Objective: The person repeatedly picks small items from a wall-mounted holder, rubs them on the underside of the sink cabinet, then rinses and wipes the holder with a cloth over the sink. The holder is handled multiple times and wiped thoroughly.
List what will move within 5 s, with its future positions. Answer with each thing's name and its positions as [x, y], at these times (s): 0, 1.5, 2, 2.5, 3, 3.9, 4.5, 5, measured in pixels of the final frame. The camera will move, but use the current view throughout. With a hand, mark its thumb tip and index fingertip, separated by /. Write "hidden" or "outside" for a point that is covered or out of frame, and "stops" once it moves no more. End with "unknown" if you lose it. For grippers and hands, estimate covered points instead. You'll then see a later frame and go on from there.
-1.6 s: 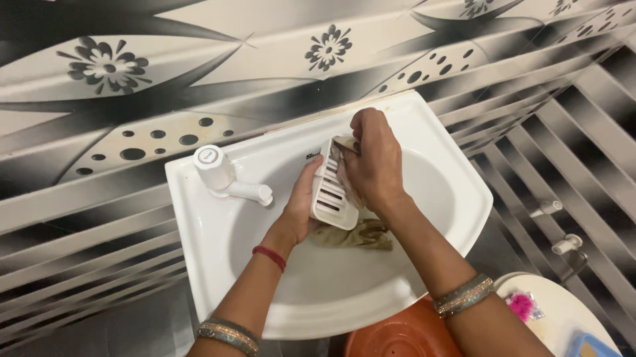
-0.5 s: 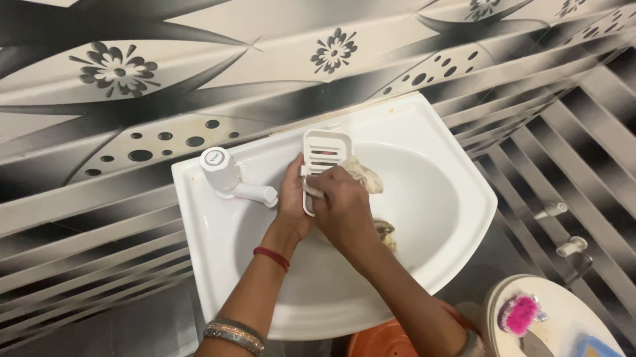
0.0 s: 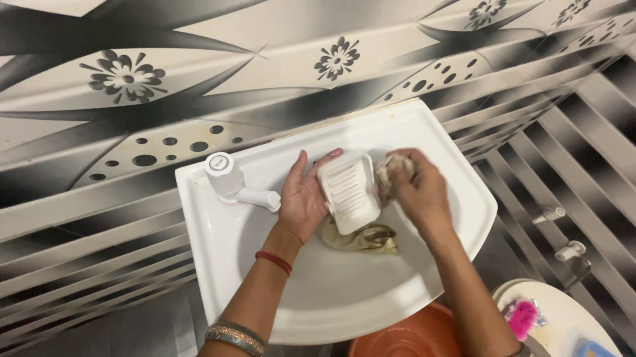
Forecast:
white slotted plastic soap holder: [349, 192] [330, 171] [334, 170] [335, 172] stops
beige cloth: [382, 213] [329, 226] [326, 224] [384, 233] [386, 234] [346, 224] stops
left hand: [308, 157]/[341, 151] [311, 169]/[316, 152] [313, 167]/[318, 154] [313, 171]/[321, 158] stops
right hand: [391, 164]/[389, 158] [336, 206]/[323, 200] [334, 205]/[320, 196] [326, 212]/[316, 205] [331, 212]/[317, 204] [363, 208]/[347, 189] [366, 204]/[354, 190] [361, 207]/[350, 193]

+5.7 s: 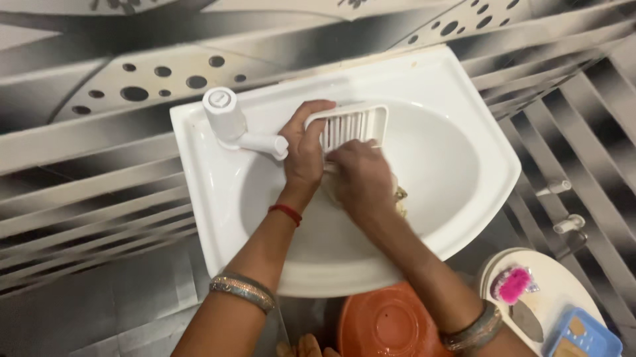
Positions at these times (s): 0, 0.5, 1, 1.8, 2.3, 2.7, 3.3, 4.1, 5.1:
white slotted plastic soap holder: [347, 131] [346, 129] [350, 133] [347, 128] [352, 129] [353, 131] [353, 127] [356, 128] [343, 119]
beige cloth: [334, 188] [332, 188] [338, 187] [348, 186] [351, 188] [341, 193] [353, 186] [395, 195] [404, 203]
left hand: [318, 125]/[333, 111] [319, 121]/[333, 112] [321, 122]/[335, 112] [320, 124]/[333, 113] [324, 124]/[337, 113] [322, 124]/[336, 112] [325, 123]/[339, 112] [324, 124]/[337, 113] [316, 106]/[354, 111]
right hand: [335, 169]/[332, 163] [336, 164]/[334, 158] [352, 163]/[339, 154] [362, 161]/[353, 151] [368, 166]/[358, 151] [346, 187]/[333, 166] [371, 168]/[361, 150] [342, 174]/[332, 167] [331, 171]/[334, 156]

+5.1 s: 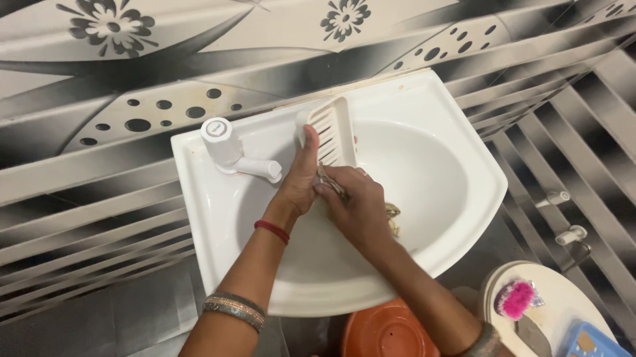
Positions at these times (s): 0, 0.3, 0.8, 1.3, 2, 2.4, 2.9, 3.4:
white slotted plastic soap holder: [331, 139] [332, 145] [332, 142] [333, 143] [338, 152] [332, 152] [337, 157] [346, 144]
beige cloth: [391, 217] [344, 205] [337, 205] [331, 207] [324, 220] [345, 215] [337, 223] [336, 219]
left hand: [304, 128]/[342, 131] [298, 125]/[343, 128] [296, 120]/[337, 123] [302, 122]/[331, 124] [304, 132]/[329, 132] [301, 129]/[332, 129] [308, 128]/[343, 133] [323, 133]/[352, 143]
right hand: [320, 188]/[322, 174] [358, 192]/[339, 174] [344, 204]/[331, 181] [337, 200]/[322, 185] [333, 200]/[321, 187] [354, 207]/[336, 185] [351, 220]/[335, 195] [345, 198]/[340, 185]

